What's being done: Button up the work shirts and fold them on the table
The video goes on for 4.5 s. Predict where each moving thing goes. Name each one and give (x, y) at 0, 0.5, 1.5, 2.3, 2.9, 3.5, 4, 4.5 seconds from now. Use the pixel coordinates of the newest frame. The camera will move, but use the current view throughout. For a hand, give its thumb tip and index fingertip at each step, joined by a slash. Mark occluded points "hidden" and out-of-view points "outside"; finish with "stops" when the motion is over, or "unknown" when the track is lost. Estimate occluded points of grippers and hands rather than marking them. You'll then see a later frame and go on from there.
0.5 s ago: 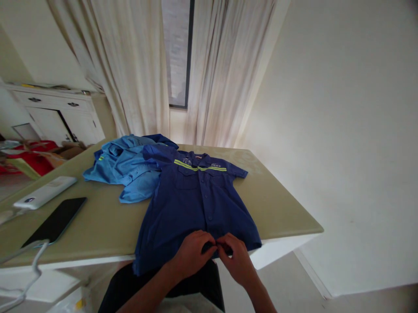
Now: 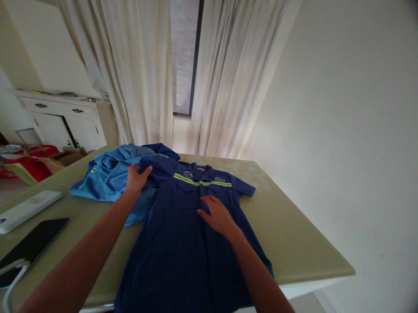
dark blue work shirt: (195, 226) (191, 218) (196, 215) (194, 222) (193, 221) (194, 219) (193, 222) (198, 219)
left hand: (153, 168)/(144, 164) (150, 164)/(145, 159) (197, 168)/(192, 164) (189, 185)/(192, 187) (194, 179)/(191, 180) (185, 173)/(187, 168) unknown
right hand: (199, 210)/(200, 200) (195, 193)/(196, 191) (194, 195)/(196, 199) (207, 186)/(208, 177) (209, 186)/(211, 180) (204, 187)/(204, 183) stops

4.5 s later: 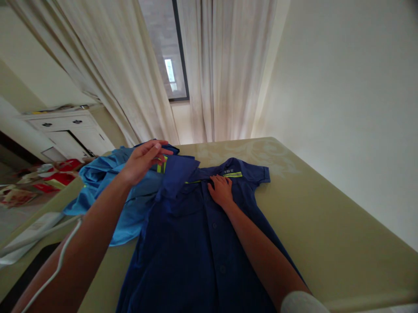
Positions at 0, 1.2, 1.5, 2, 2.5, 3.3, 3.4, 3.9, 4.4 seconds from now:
dark blue work shirt: (202, 226) (214, 226) (214, 223) (216, 228) (214, 227) (214, 227) (215, 227) (207, 237) (199, 262)
left hand: (163, 148)/(169, 148) (225, 184)/(223, 174) (228, 177)/(223, 168) (229, 179)/(230, 171) (223, 174)/(221, 168) (216, 176)/(219, 168) (219, 177)/(219, 167) (202, 221)/(208, 207) outside
right hand: (210, 183)/(210, 177) (257, 176)/(267, 173) (261, 179)/(270, 174) (249, 181)/(244, 172) (237, 190)/(230, 188) (245, 191)/(238, 178) (239, 192)/(231, 179) (233, 185)/(231, 186) (277, 249)/(278, 238)

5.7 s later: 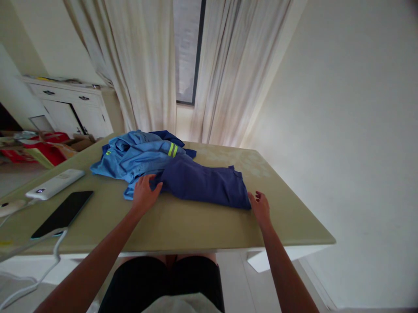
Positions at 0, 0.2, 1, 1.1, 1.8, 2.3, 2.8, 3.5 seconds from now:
dark blue work shirt: (205, 184) (205, 184) (210, 236) (210, 236) (203, 232) (202, 237) (203, 237) (252, 181)
left hand: (164, 182)/(158, 177) (167, 186)/(162, 183) (175, 206)/(170, 201) (173, 207)/(169, 204) (171, 205)/(169, 200) (171, 203)/(167, 202) (171, 204)/(170, 199) (231, 200)/(227, 204)
right hand: (249, 191)/(253, 191) (244, 201)/(247, 195) (247, 201)/(252, 193) (243, 201)/(247, 194) (236, 197)/(235, 186) (238, 206)/(238, 201) (237, 215)/(231, 202) (242, 161)/(240, 151)

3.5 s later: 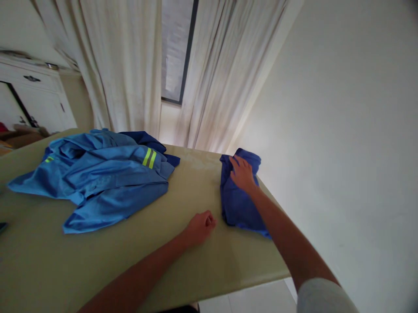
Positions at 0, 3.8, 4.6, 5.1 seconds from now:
dark blue work shirt: (242, 195) (248, 180) stops
light blue work shirt: (111, 187) hidden (187, 211) (167, 216)
left hand: (218, 222)/(213, 226) (153, 202)/(152, 197) (128, 165)/(134, 161) (146, 278)/(158, 254)

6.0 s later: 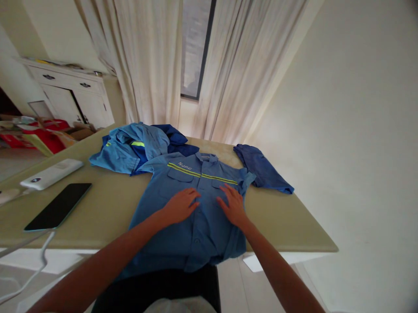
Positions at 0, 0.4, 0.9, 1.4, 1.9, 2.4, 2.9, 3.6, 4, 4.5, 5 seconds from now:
left hand: (198, 203)/(200, 201) (200, 172)/(200, 174) (201, 170)/(202, 173) (201, 170)/(204, 171) (203, 168)/(203, 166) (199, 177)/(201, 178) (199, 177)/(200, 180) (200, 180)/(199, 183) (203, 183)/(196, 190) (200, 178)/(196, 184) (199, 171)/(197, 180)
right hand: (222, 198)/(223, 187) (213, 178)/(213, 177) (204, 174)/(203, 176) (205, 171)/(206, 174) (202, 186)/(203, 183) (201, 184)/(200, 184) (201, 183)/(201, 184) (202, 186)/(207, 189) (198, 203)/(199, 198) (198, 196)/(198, 197) (203, 183)/(207, 185)

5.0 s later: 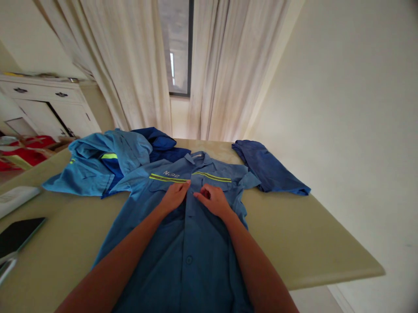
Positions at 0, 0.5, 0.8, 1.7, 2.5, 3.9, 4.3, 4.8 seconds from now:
light blue work shirt: (187, 223) (186, 205) (187, 208) (186, 214) (185, 213) (181, 210) (178, 212) (177, 212)
left hand: (189, 180)/(187, 191) (180, 148)/(178, 149) (189, 168)/(191, 158) (191, 190)/(189, 195) (195, 200)/(193, 208) (198, 219)/(187, 219) (203, 207)/(196, 213) (205, 207)/(206, 211)
right hand: (194, 195)/(200, 196) (202, 191)/(206, 190) (201, 195)/(205, 185) (192, 212)/(197, 210) (193, 212)/(196, 215) (188, 246)/(187, 249) (190, 236)/(190, 241) (195, 237)/(195, 238)

